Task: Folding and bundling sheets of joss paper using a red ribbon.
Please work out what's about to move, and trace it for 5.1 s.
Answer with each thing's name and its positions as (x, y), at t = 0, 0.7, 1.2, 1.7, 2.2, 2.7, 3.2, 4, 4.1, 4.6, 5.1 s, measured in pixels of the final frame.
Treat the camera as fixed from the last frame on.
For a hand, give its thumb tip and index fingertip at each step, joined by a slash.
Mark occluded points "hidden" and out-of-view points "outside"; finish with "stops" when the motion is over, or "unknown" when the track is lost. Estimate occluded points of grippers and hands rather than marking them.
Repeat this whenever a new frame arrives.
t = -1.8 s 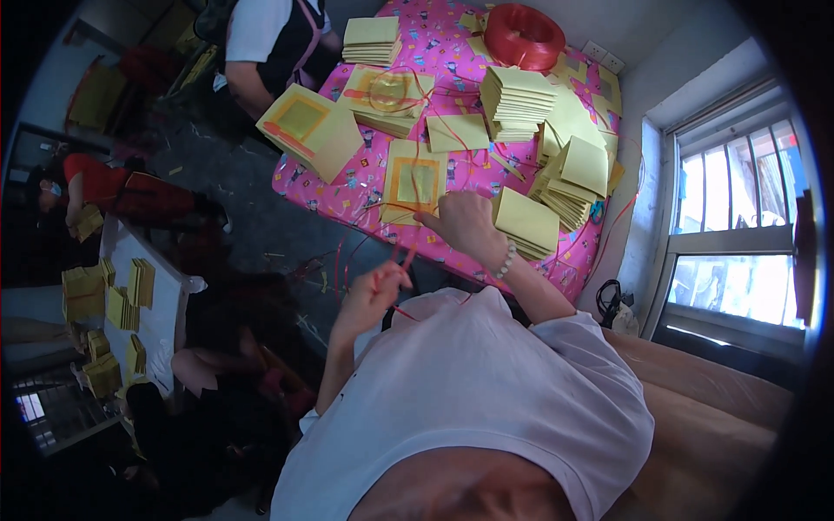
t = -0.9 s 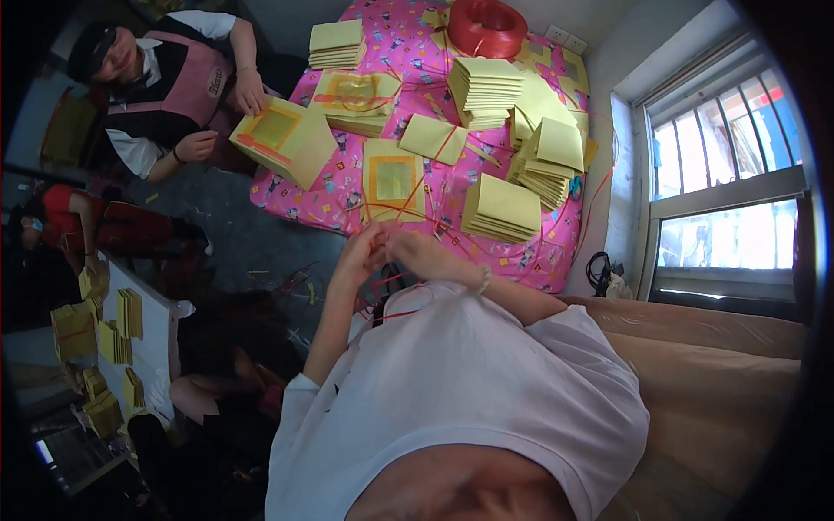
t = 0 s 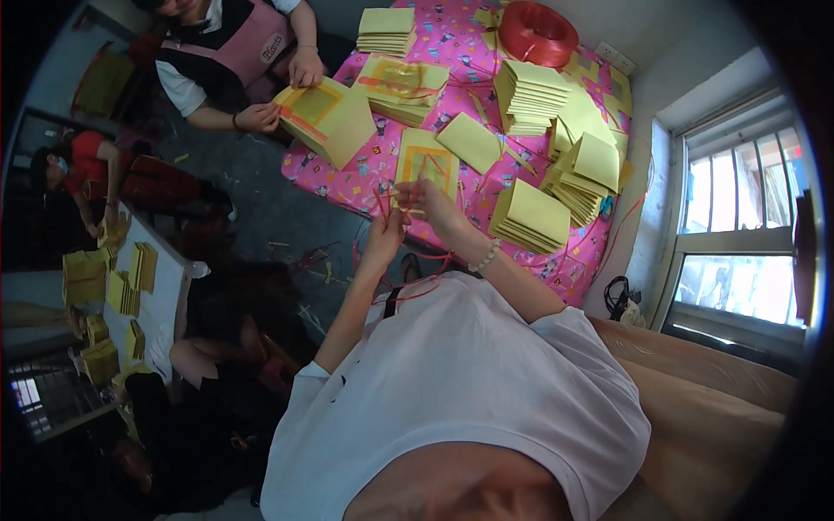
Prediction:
bunch of red ribbon strands: (387, 215) (370, 229) (371, 195) (398, 168) (416, 180) (430, 148) (460, 111) (422, 74) (410, 71) (372, 109) (379, 84)
left hand: (398, 208)/(408, 222) (322, 181)/(350, 180) (351, 165)/(374, 183) (387, 167)/(409, 189) (430, 176)/(422, 219) (417, 155)/(420, 194) (349, 191)/(348, 215) (380, 115)/(376, 141) (350, 133)/(348, 157) (357, 111)/(355, 136) (306, 141)/(310, 160)
right hand: (421, 173)/(401, 188) (403, 254)/(405, 257) (411, 194)/(407, 190) (402, 139)/(395, 151) (422, 159)/(410, 172) (441, 116)/(429, 126) (642, 11)/(631, 14) (481, 31)/(479, 31) outside (373, 115)/(369, 91) (502, 21)/(500, 21)

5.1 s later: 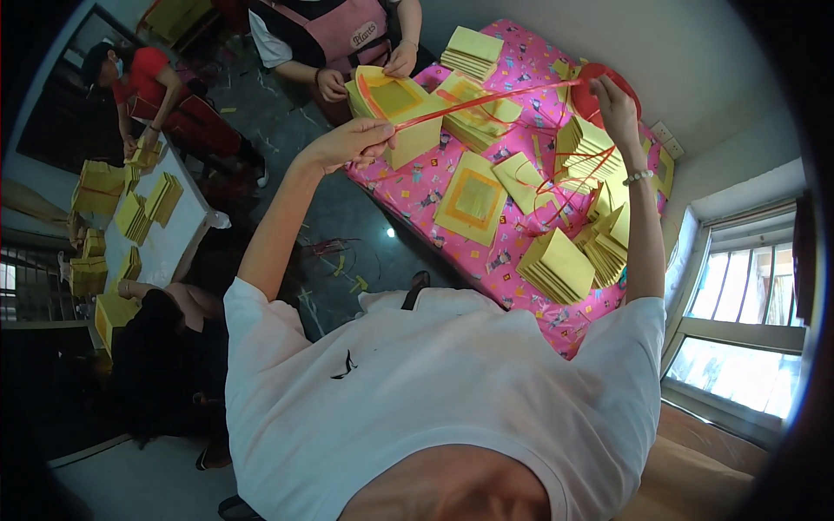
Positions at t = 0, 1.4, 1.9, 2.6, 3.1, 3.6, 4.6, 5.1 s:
bunch of red ribbon strands: (476, 102) (469, 110) (491, 83) outside (428, 120) (462, 102) (478, 112) (516, 132)
left hand: (394, 128)/(392, 147) (467, 78)/(474, 84) (499, 69)/(519, 86) (73, 145)/(79, 170) (275, 256)/(276, 261) (482, 93)/(481, 100) (480, 120)/(473, 89) (517, 135)/(517, 144)
right hand: (594, 84)/(591, 82) (473, 118)/(466, 129) (501, 85)/(483, 77) (581, 6)/(588, 26) (542, 22)/(541, 13) (488, 75)/(492, 68) (519, 103)/(522, 101) (549, 113)/(556, 121)

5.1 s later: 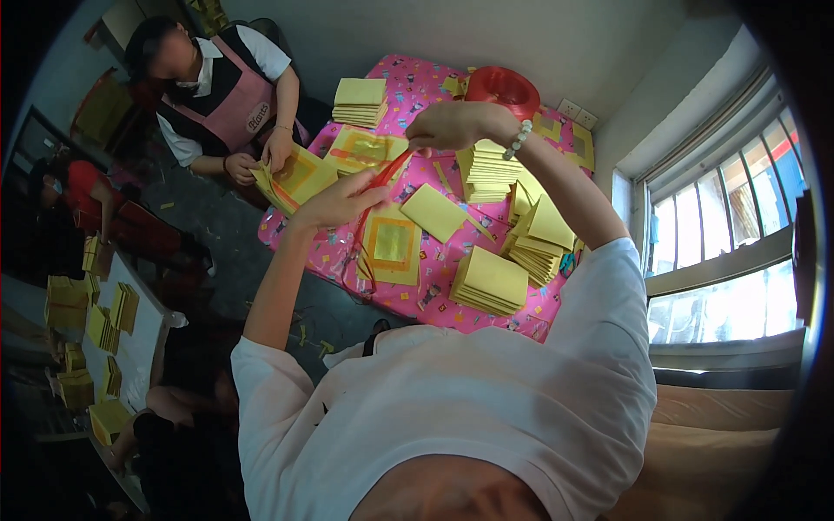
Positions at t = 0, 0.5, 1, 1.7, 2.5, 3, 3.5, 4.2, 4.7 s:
bunch of red ribbon strands: (384, 178) (387, 151) (424, 128) (268, 173) (319, 208) (329, 191) (322, 178) (362, 169) (372, 162)
left hand: (385, 181)/(392, 188) (397, 136)/(412, 147) (433, 107)/(437, 104) (122, 189)/(131, 205) (316, 205)/(315, 186) (253, 281)/(262, 284) (307, 186)/(287, 153) (317, 213)/(324, 220) (378, 152)/(382, 151)
right hand: (407, 149)/(422, 152) (437, 96)/(440, 106) (438, 73)/(424, 81) (359, 162)/(376, 178) (321, 198)/(336, 195) (408, 119)/(425, 127) (331, 142)/(342, 140) (391, 133)/(411, 140) (389, 139)/(398, 144)

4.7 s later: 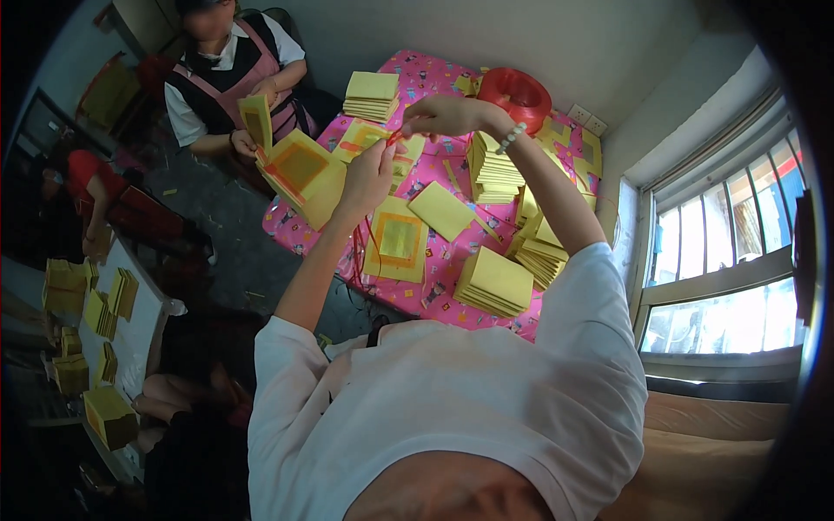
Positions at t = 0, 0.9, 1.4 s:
bunch of red ribbon strands: (384, 156) (338, 128) (299, 208)
left hand: (392, 147)/(395, 146) (289, 74)/(306, 86) (167, 313)/(173, 316)
right hand: (403, 135)/(411, 140) (356, 148)/(346, 152) (380, 146)/(404, 158)

